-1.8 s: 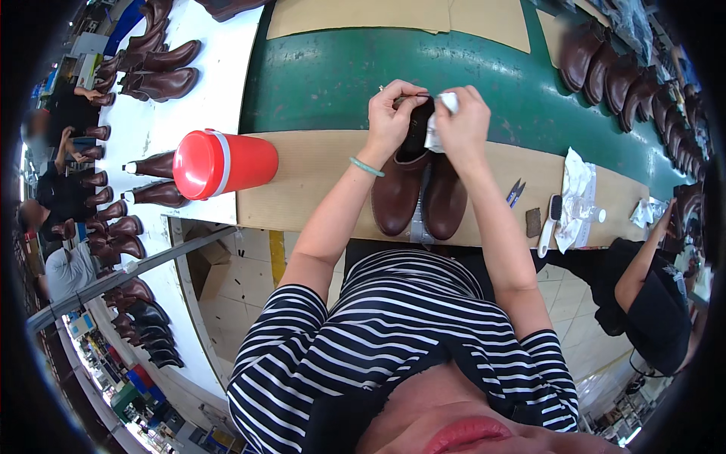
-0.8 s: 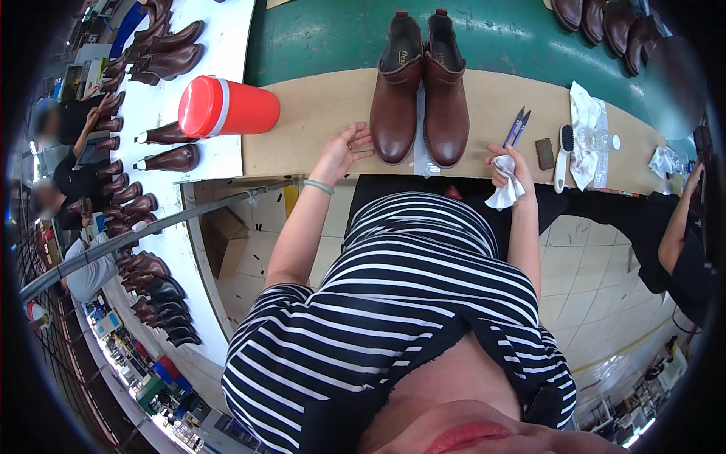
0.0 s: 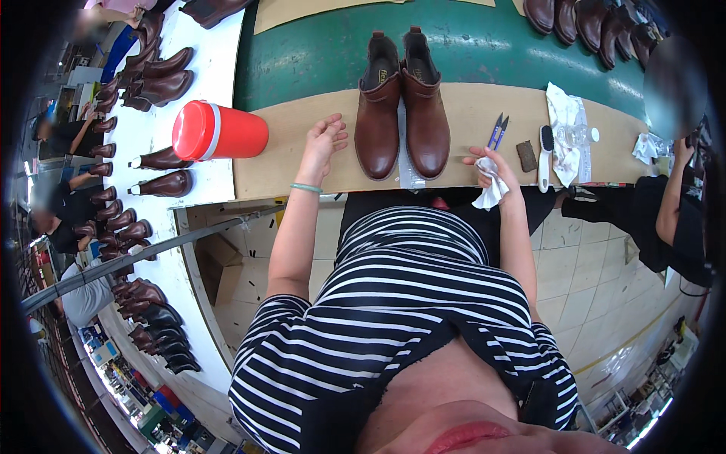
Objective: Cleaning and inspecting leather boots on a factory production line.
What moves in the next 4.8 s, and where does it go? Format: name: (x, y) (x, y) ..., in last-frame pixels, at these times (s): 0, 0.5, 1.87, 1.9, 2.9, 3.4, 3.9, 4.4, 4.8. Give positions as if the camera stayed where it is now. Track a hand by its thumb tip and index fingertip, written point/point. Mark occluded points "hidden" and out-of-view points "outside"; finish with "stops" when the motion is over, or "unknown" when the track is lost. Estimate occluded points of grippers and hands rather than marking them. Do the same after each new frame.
brown leather ankle boot: (378, 113) (378, 113) (378, 113) (378, 113) (382, 116) (381, 98) (378, 93) (341, 105) (341, 106)
brown leather ankle boot: (424, 111) (424, 111) (424, 111) (424, 111) (424, 111) (424, 95) (424, 91) (461, 88) (460, 90)
white cleaning cloth: (489, 184) (495, 156) (472, 59) (470, 59) (507, 141) (467, 174) (462, 167) (471, 178) (471, 183)
blue thread snips: (498, 132) (500, 127) (449, 57) (446, 57) (494, 128) (498, 134) stops
left hand: (338, 121)/(340, 116) (356, 69)/(353, 60) (345, 68)/(346, 66) (341, 71)/(343, 69) (362, 114)/(359, 112) (364, 129)/(371, 128) (366, 124)/(377, 115) (330, 153)/(363, 133) (334, 160)/(367, 146)
right hand: (486, 148)/(471, 151) (485, 119)/(480, 128) (458, 63)/(449, 41) (457, 64)/(448, 42) (489, 137)/(500, 129) (455, 133)/(450, 143) (450, 125)/(447, 135) (486, 136)/(461, 127) (485, 144)/(463, 141)

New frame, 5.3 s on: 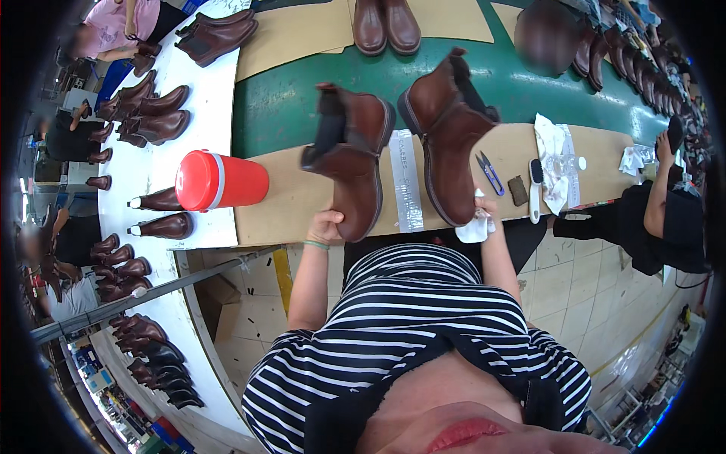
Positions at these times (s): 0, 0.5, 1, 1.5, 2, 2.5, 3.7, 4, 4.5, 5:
brown leather ankle boot: (352, 159) (325, 166) (336, 175) stops
brown leather ankle boot: (447, 134) (428, 167) (426, 169) (422, 166) (428, 159) (432, 163) (436, 162) (441, 157) (449, 159) (448, 165)
white cleaning cloth: (475, 226) (471, 229) (475, 231) (468, 220) (437, 200) (428, 200) (440, 200) (439, 193) (437, 188) (435, 209)
left hand: (332, 219)/(352, 194) (329, 221)/(307, 199) (343, 229)/(311, 204) (388, 207)/(372, 187) (406, 175)/(413, 181) (412, 176)/(416, 186) (411, 178)/(415, 185) (418, 171)/(421, 176) (424, 172)/(427, 179) (420, 179)/(426, 186)
right hand: (476, 199)/(463, 174) (462, 225)/(473, 184) (458, 228)/(473, 187) (470, 207)/(465, 199) (436, 190)/(437, 181) (434, 197)/(430, 185) (442, 195)/(439, 185) (442, 189)/(438, 178) (443, 187)/(443, 178) (444, 196)/(446, 187)

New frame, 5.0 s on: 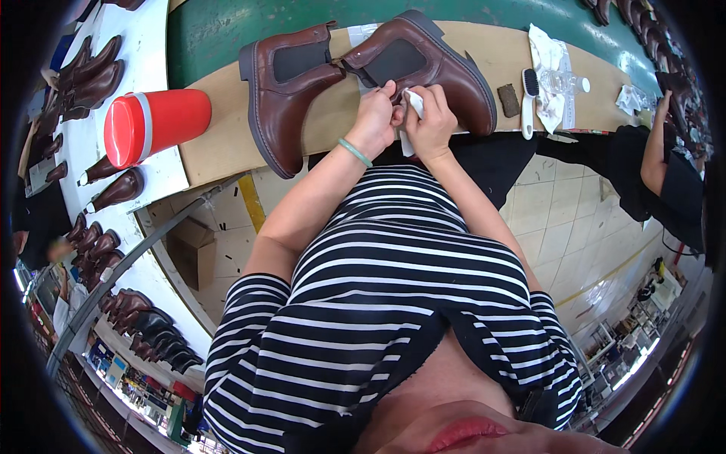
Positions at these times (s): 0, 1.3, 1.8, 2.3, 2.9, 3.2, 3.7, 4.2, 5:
white cleaning cloth: (411, 116) (435, 127) (448, 155) (430, 111) (419, 111) (417, 105) (467, 122) (425, 107) (465, 90)
left hand: (390, 81)/(397, 90) (400, 118)/(385, 91) (433, 143)/(442, 145) (398, 76)/(399, 71) (405, 72)/(406, 64) (402, 74)/(407, 68) (395, 59)/(412, 63) (396, 49)/(421, 54) (374, 46)/(411, 50)
right hand: (421, 101)/(424, 90) (457, 116)/(455, 108) (450, 137)/(445, 131) (429, 95)/(432, 93) (426, 96)/(428, 89) (421, 97)/(423, 88) (466, 104)/(469, 101) (436, 89)/(439, 86) (464, 75)/(468, 70)

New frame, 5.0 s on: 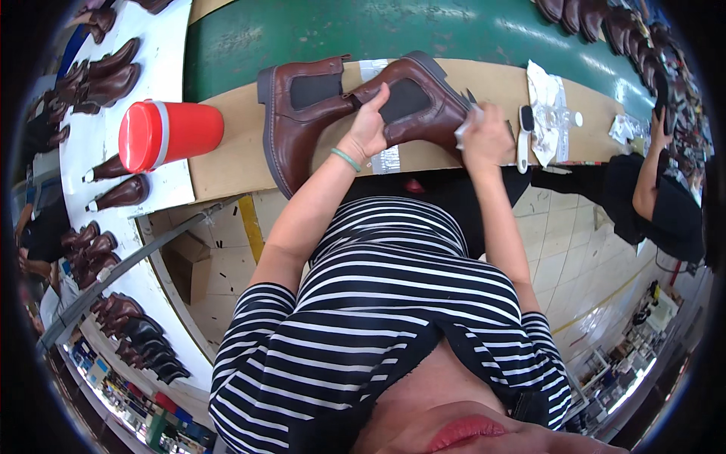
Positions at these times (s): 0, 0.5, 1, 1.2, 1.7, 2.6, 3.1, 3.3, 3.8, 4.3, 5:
brown leather ankle boot: (427, 107) (422, 100) (429, 120) (430, 118) (430, 108) (413, 101) stops
white cleaning cloth: (467, 127) (435, 133) (397, 92) (404, 91) (438, 54) (459, 131) (451, 141) (441, 135) (511, 158) (560, 170) (553, 146)
left hand: (386, 81)/(420, 87) (389, 87)/(414, 90) (381, 94)/(386, 87) (382, 96)/(387, 90) (385, 94)/(391, 88) (442, 152)/(441, 123) (422, 127)/(434, 111) (426, 119)/(437, 105) (497, 184)/(519, 168) (547, 130)/(552, 95) (563, 94)/(585, 101)
right hand: (468, 113)/(472, 108) (438, 115)/(443, 111) (382, 82)/(378, 75) (379, 83)/(374, 78) (426, 46)/(421, 42) (453, 97)/(445, 94) (459, 121)/(444, 99) (441, 157)/(445, 80) (523, 135)/(511, 126) (572, 152)/(568, 140) (565, 133)/(564, 124)

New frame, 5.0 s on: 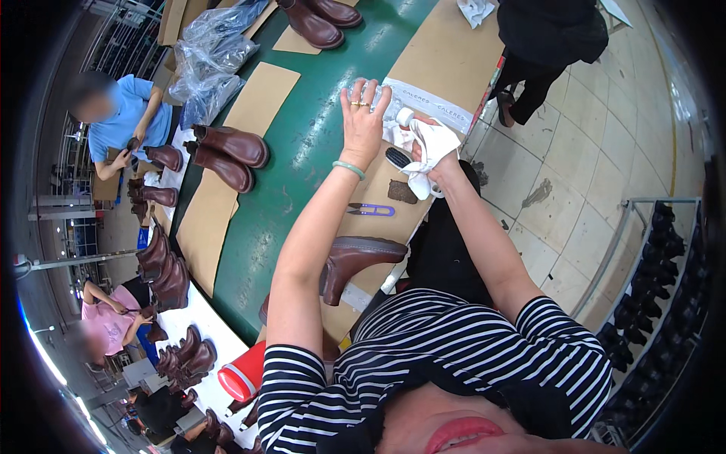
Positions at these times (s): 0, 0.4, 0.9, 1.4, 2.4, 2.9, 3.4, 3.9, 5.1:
brown leather ankle boot: (352, 259) (352, 259) (352, 259) (353, 243) (369, 238) stops
white cleaning cloth: (431, 145) (441, 136) (364, 182) (302, 217) (316, 247) (317, 243) (318, 254) (319, 250) (320, 258)
left hand: (376, 112)/(387, 90) (406, 130)/(392, 100) (346, 246)/(342, 239) (303, 277)/(312, 269) (311, 267)/(315, 259) stops
right hand: (422, 124)/(414, 117) (432, 115)/(425, 109) (338, 186)/(333, 186) (296, 231)/(296, 234) (307, 252)/(307, 260) (309, 244)/(306, 252) (310, 252)/(305, 258) stops

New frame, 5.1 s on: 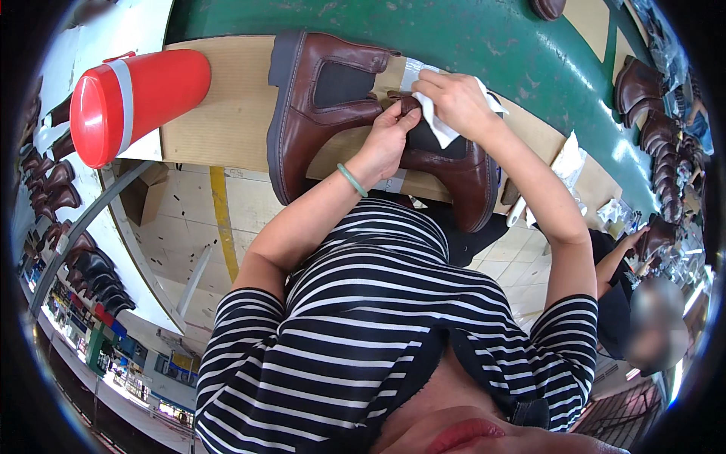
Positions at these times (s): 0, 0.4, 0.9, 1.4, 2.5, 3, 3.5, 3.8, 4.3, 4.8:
brown leather ankle boot: (318, 109) (318, 109) (318, 109) (318, 109) (318, 109) (318, 109) (318, 109) (318, 109) (310, 96) (272, 73)
brown leather ankle boot: (461, 163) (461, 164) (464, 160) (461, 163) (463, 156) (462, 153) (459, 145) (459, 142) (455, 136) (503, 130)
white cleaning cloth: (440, 120) (452, 123) (445, 122) (443, 120) (471, 115) (470, 112) (546, 136) (515, 237) (467, 233) (460, 235)
left hand: (421, 110)/(428, 103) (421, 110)/(429, 104) (421, 110)/(428, 102) (420, 110)/(428, 103) (422, 111)/(429, 104) (421, 110)/(429, 105) (418, 127)/(418, 114) (314, 189)/(310, 173) (314, 178)/(257, 148) (257, 164)/(290, 145)
right hand: (438, 100)/(423, 90) (444, 101)/(433, 92) (439, 102)/(429, 93) (437, 101)/(426, 92) (468, 92)/(458, 86) (456, 88)/(449, 82) (548, 134)/(538, 112) (535, 210)/(518, 202) (451, 210)/(484, 189) (495, 201)/(475, 187)

